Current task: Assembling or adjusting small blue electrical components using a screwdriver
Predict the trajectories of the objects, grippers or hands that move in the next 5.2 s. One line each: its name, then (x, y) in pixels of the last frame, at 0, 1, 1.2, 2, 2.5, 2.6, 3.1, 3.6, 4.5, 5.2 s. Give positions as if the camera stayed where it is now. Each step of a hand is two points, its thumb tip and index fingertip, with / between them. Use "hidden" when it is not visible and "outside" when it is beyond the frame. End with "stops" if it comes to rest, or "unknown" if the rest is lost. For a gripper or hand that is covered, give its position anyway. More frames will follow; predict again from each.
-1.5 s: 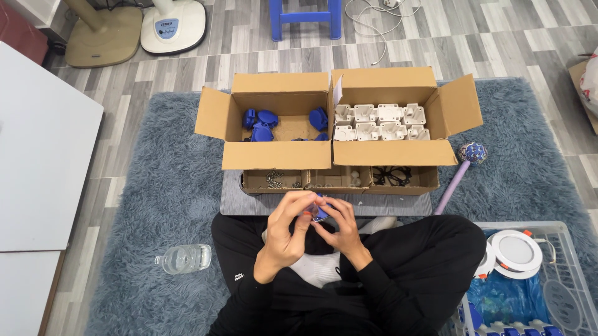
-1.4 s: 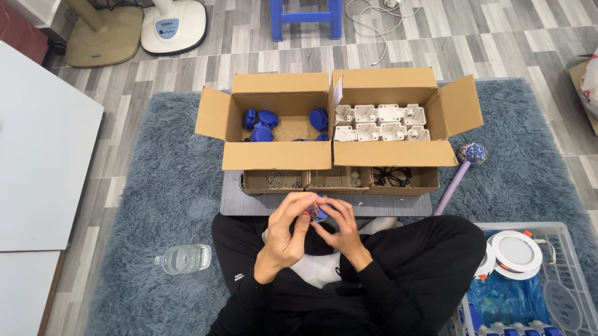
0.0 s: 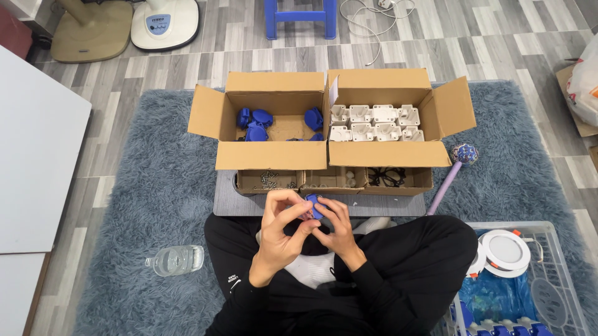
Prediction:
left hand: (318, 222)/(314, 202) (307, 216)/(314, 197) (316, 224)/(317, 200) (319, 217)/(313, 192) (306, 214)/(313, 192) (319, 220)/(314, 193) (299, 211)/(310, 190) (298, 212)/(309, 191) (305, 213)/(308, 192) (303, 216)/(309, 195)

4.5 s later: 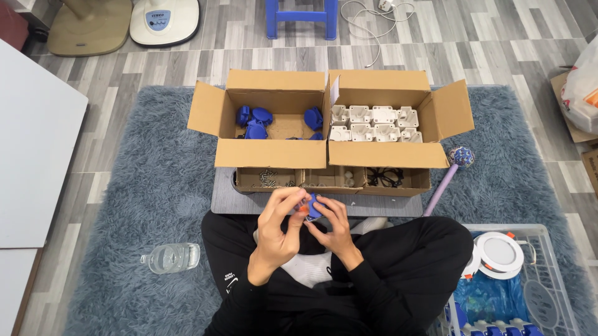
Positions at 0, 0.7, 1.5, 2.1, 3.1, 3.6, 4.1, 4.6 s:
orange-handled screwdriver: (303, 207) (305, 209) (306, 210) (308, 207) (342, 319) (327, 314) stops
blue socket with white housing: (313, 207) (313, 209) (314, 209) (316, 210) (318, 210) (338, 262) (315, 291) (317, 286)
left hand: (306, 210)/(309, 190) (303, 213)/(311, 192) (310, 215)/(312, 194) (317, 215)/(315, 189) (339, 331)/(358, 304) (308, 277)/(310, 257) (308, 285)/(317, 268) (319, 312)/(316, 270)
right hand: (305, 221)/(313, 204) (304, 222)/(312, 204) (306, 222)/(313, 205) (305, 222)/(313, 206) (310, 221)/(322, 195) (336, 276)/(343, 245) (322, 311)/(319, 286) (323, 290)/(319, 269)

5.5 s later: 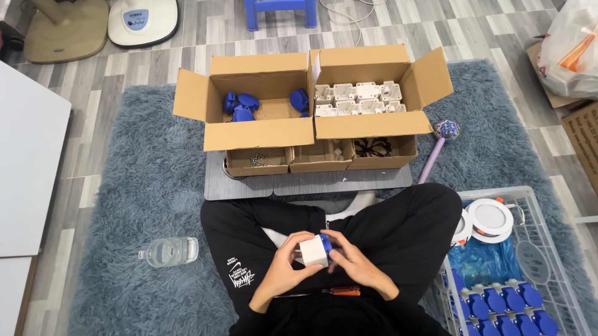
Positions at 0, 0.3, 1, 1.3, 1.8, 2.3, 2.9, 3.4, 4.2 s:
blue socket with white housing: (316, 251) (320, 248) (328, 234) (328, 232) (335, 234) (398, 197) (483, 268) (467, 273) hidden
left hand: (319, 268)/(314, 239) (326, 271)/(316, 228) (327, 250)/(321, 219) (330, 248)/(323, 220) (337, 251)/(334, 222) (344, 229)/(341, 202) (335, 237)/(340, 229) (324, 235)/(326, 226) (255, 215)/(256, 210)
right hand: (331, 252)/(323, 233) (330, 257)/(326, 231) (341, 234)/(334, 216) (334, 249)/(333, 219) (345, 247)/(342, 218) (400, 211)/(403, 181) (477, 270)/(484, 255) (464, 269)/(462, 258) (452, 206)/(461, 196)

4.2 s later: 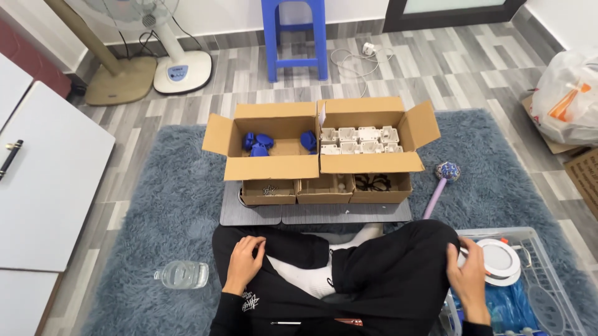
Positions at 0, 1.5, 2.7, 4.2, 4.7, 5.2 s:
blue flip-lid socket insert: (259, 150) (259, 150) (259, 150) (264, 149) (308, 207) (309, 230)
left hand: (263, 246)/(264, 240) (217, 222)/(227, 221) (218, 226)/(227, 222) (268, 151)/(264, 141) (315, 219)/(314, 199) (314, 239)/(317, 218)
right hand: (451, 248)/(460, 238) (442, 222)/(424, 222) (434, 221)/(421, 221) (362, 191)/(363, 196) (359, 196)/(369, 189) (379, 199)/(375, 194)

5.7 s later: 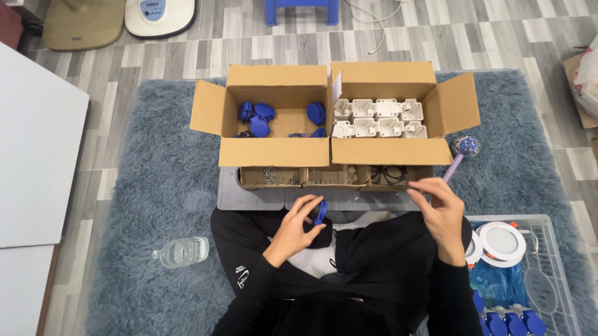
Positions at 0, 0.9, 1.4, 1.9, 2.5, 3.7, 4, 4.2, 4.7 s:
blue flip-lid socket insert: (319, 212) (328, 198) (327, 201) (324, 204) (324, 205) (325, 203) stops
thin black rubber gasket: (402, 190) (351, 214) (339, 214) (327, 214) (326, 212) (325, 201) stops
left hand: (324, 227)/(323, 197) (337, 214)/(326, 188) (329, 220)/(330, 221) (318, 215)/(323, 218) (318, 214)/(320, 214) (317, 207)/(320, 206) (319, 208)/(321, 207) stops
right hand: (408, 191)/(410, 183) (363, 209)/(361, 199) (346, 212)/(345, 200) (334, 223)/(333, 213) (336, 214)/(334, 211) (335, 204)/(332, 203) (337, 203)/(333, 204) stops

